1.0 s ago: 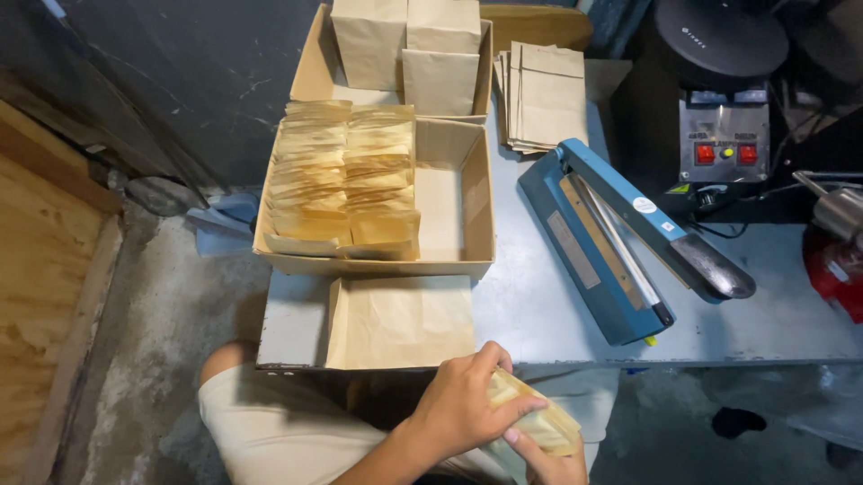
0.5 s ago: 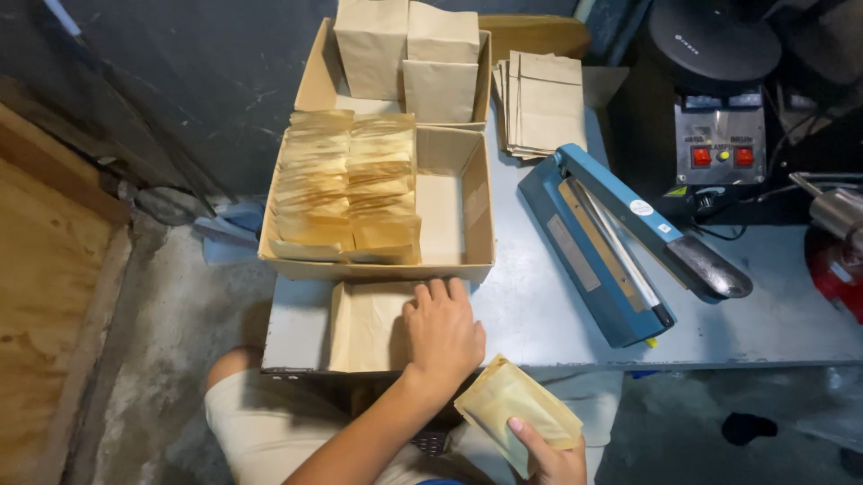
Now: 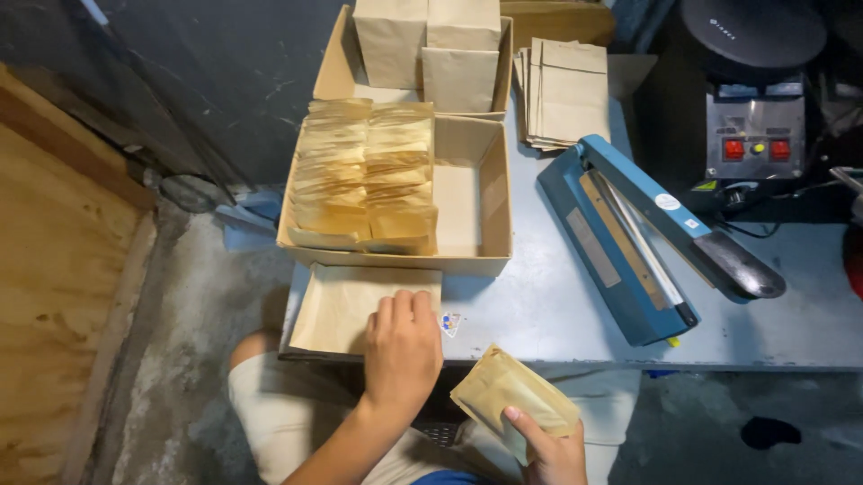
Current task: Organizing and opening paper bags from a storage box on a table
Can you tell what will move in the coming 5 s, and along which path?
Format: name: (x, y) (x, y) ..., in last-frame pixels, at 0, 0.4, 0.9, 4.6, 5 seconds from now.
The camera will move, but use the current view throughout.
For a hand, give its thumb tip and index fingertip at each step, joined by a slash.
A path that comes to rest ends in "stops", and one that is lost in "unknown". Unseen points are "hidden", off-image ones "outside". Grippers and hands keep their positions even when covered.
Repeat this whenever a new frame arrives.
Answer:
brown paper bag: (361, 311) (354, 315) (337, 317) (487, 364) (500, 377)
small stack of tan sachets: (514, 400) (495, 398) (475, 397) hidden hidden
left hand: (425, 314)/(424, 311) (430, 330)/(400, 285) (390, 339)/(398, 312) (434, 347)/(427, 311) (429, 338)/(451, 335)
right hand: (508, 408)/(516, 385) (489, 407)/(495, 379) (473, 403)/(474, 363) (518, 478)/(508, 458) (605, 346)/(614, 304)

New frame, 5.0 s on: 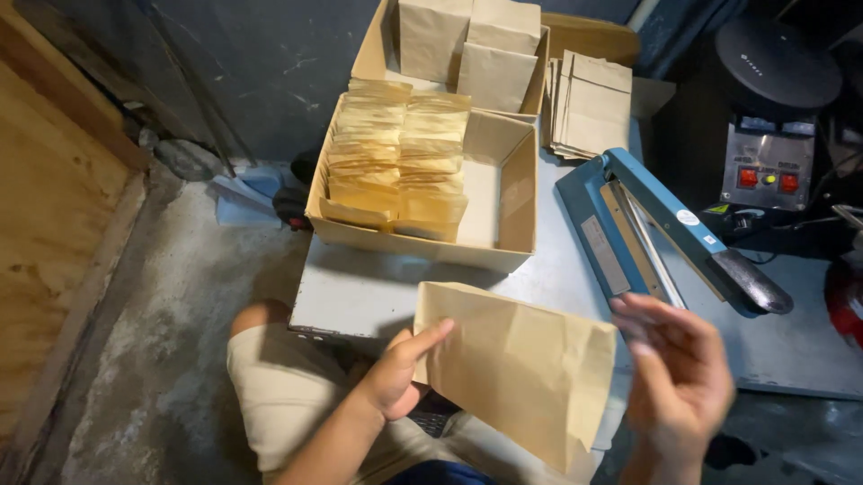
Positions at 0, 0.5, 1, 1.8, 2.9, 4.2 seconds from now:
brown paper bag: (515, 370) (514, 306) (550, 311) (534, 326) (538, 321) (532, 309)
left hand: (450, 326)/(468, 326) (458, 339)/(464, 323) (486, 341)/(442, 281) (490, 346)/(472, 309) (500, 320)/(490, 313) (511, 324)/(507, 303)
right hand: (633, 347)/(646, 308) (553, 375)/(546, 348) (573, 327)/(575, 333) (556, 345)/(563, 345) (564, 334)/(567, 330) (554, 336)/(569, 316)

